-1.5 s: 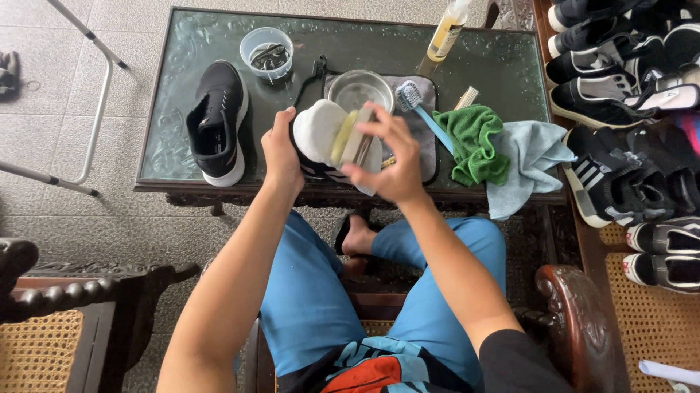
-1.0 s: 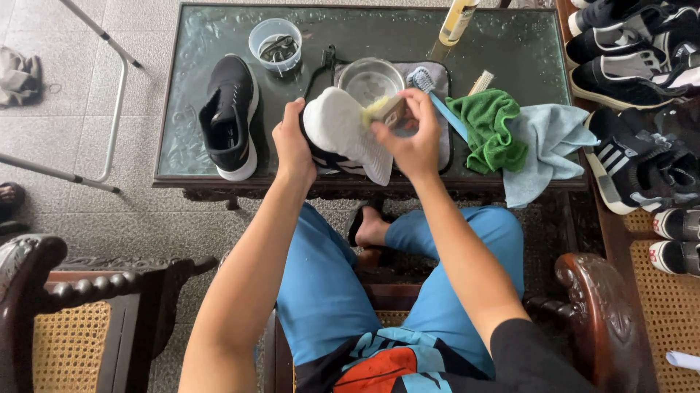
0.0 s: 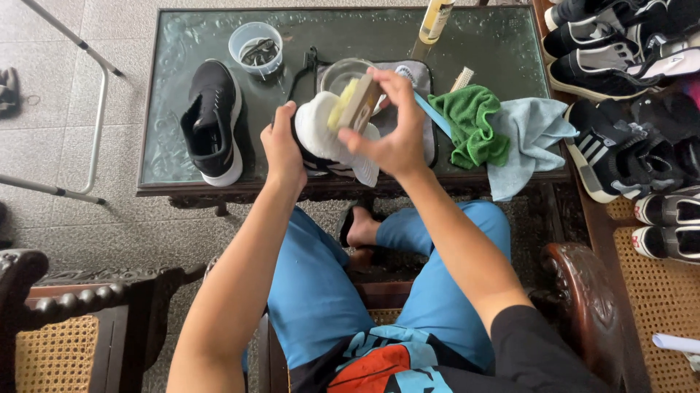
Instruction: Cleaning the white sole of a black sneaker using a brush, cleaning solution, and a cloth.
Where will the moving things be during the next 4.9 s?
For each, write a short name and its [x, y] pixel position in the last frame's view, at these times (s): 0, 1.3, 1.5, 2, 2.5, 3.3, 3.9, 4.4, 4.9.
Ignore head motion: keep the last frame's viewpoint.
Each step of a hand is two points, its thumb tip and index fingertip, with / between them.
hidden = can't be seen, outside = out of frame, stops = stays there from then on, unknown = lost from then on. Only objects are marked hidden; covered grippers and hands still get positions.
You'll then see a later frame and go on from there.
wooden brush with yellow bristles: [355, 104] [350, 108] [345, 119] [350, 130] [373, 126] [363, 135] [367, 116] [355, 141] [351, 153]
right hand: [335, 144]/[369, 87] [337, 154]/[360, 87] [336, 153]/[351, 83] [335, 170]/[358, 103] [354, 151]/[390, 108] [345, 165]/[385, 109] [346, 145]/[387, 93] [335, 175]/[374, 112] [333, 188]/[375, 117]

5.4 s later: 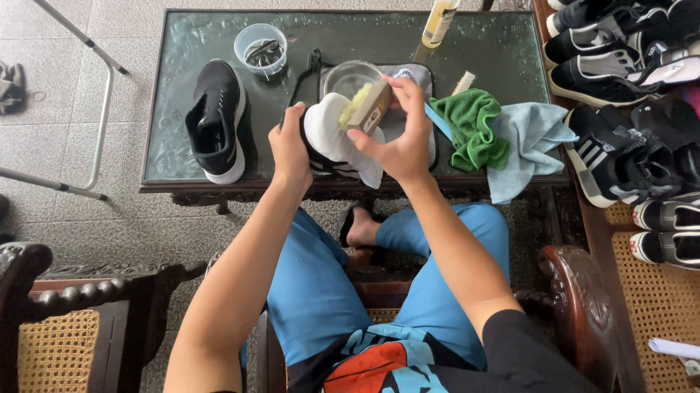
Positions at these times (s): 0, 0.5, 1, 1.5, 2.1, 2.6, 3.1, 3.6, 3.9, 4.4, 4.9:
wooden brush with yellow bristles: [366, 107] [344, 138] [360, 118] [354, 112] [361, 104] [345, 139] [367, 112] [346, 145] [365, 129] [367, 147] [371, 137]
right hand: [342, 144]/[388, 88] [333, 166]/[366, 95] [337, 148]/[384, 84] [331, 157]/[372, 83] [337, 141]/[383, 75] [330, 173]/[365, 98] [347, 144]/[390, 82] [331, 176]/[360, 100] [350, 154]/[387, 101] [348, 174]/[395, 117] [354, 160]/[398, 111]

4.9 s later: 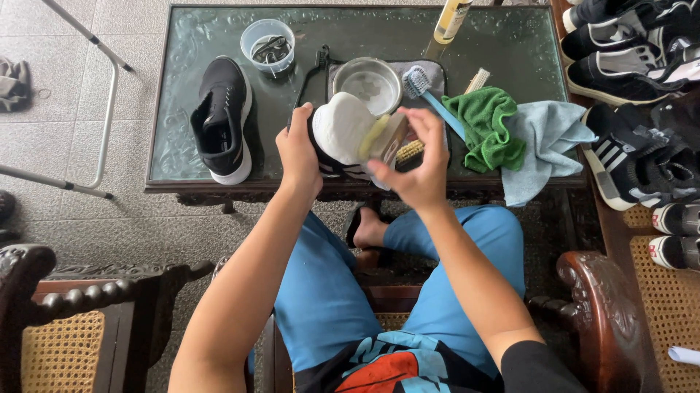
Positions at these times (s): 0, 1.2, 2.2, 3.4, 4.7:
wooden brush with yellow bristles: [384, 139] [389, 140] [391, 142] [403, 153] [369, 115]
left hand: [313, 106]/[318, 132] [304, 104]/[313, 124] [309, 104]/[316, 124] [299, 103]/[312, 121] [310, 108]/[307, 135]
right hand: [365, 163]/[413, 111] [366, 159]/[412, 117] [369, 161]/[414, 122] [383, 175]/[422, 144] [351, 149]/[393, 96]

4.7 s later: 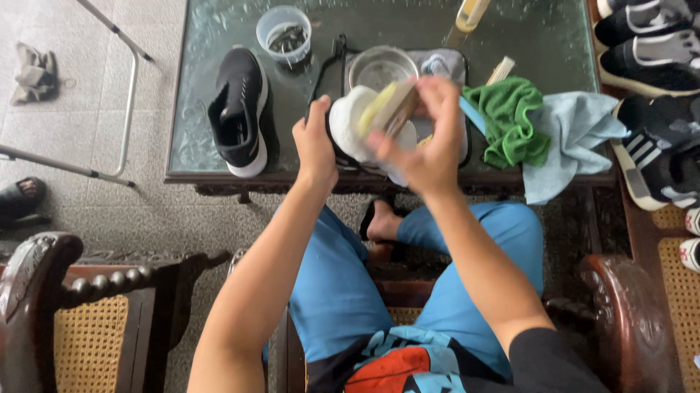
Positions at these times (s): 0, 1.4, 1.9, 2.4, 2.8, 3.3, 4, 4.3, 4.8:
wooden brush with yellow bristles: [388, 110] [393, 115] [409, 113] [400, 124] [413, 131] [423, 141] [413, 137] [398, 135] [407, 128]
left hand: [327, 101]/[323, 129] [341, 101]/[342, 127] [332, 101]/[337, 127] stops
right hand: [368, 145]/[414, 90] [376, 152]/[416, 93] [385, 130]/[430, 103] [383, 134]/[420, 121] [395, 133]/[427, 136] [406, 139]/[432, 146] [400, 138]/[427, 144] [380, 144]/[418, 139] [391, 130]/[425, 131]

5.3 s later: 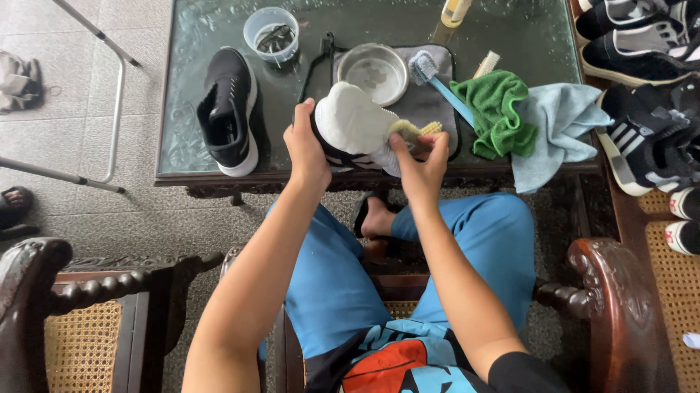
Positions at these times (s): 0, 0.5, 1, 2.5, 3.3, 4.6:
wooden brush with yellow bristles: [409, 136] [406, 134] [389, 129] [357, 132] [374, 86] [395, 100]
right hand: [393, 134]/[419, 140] [381, 131]/[412, 131] [370, 128]/[401, 124] [350, 167]/[380, 104] [358, 133]/[382, 71] [395, 97]/[410, 96]

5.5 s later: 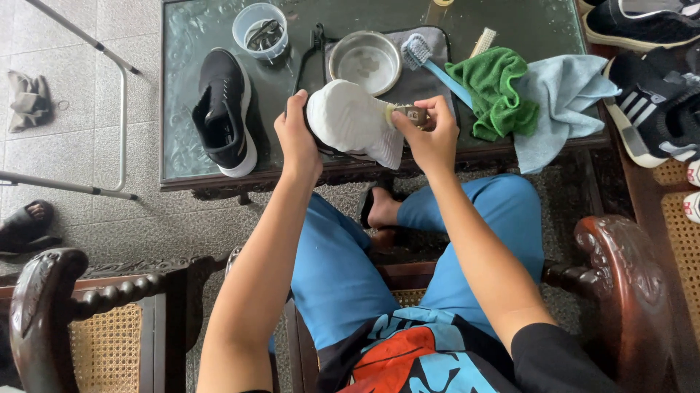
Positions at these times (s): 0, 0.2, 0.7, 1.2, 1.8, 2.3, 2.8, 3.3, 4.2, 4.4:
wooden brush with yellow bristles: [407, 117] [392, 130] [411, 125] [389, 122] [400, 123] [398, 128] [391, 113] [383, 144] [398, 136] [422, 133]
right hand: [390, 118]/[413, 107] [380, 137]/[411, 119] [391, 132]/[421, 125] [370, 133]/[406, 123] [383, 122]/[412, 121] [376, 136]/[411, 128] [371, 129]/[402, 110] [361, 162]/[396, 136] [378, 152]/[412, 134] [404, 148]/[442, 132]

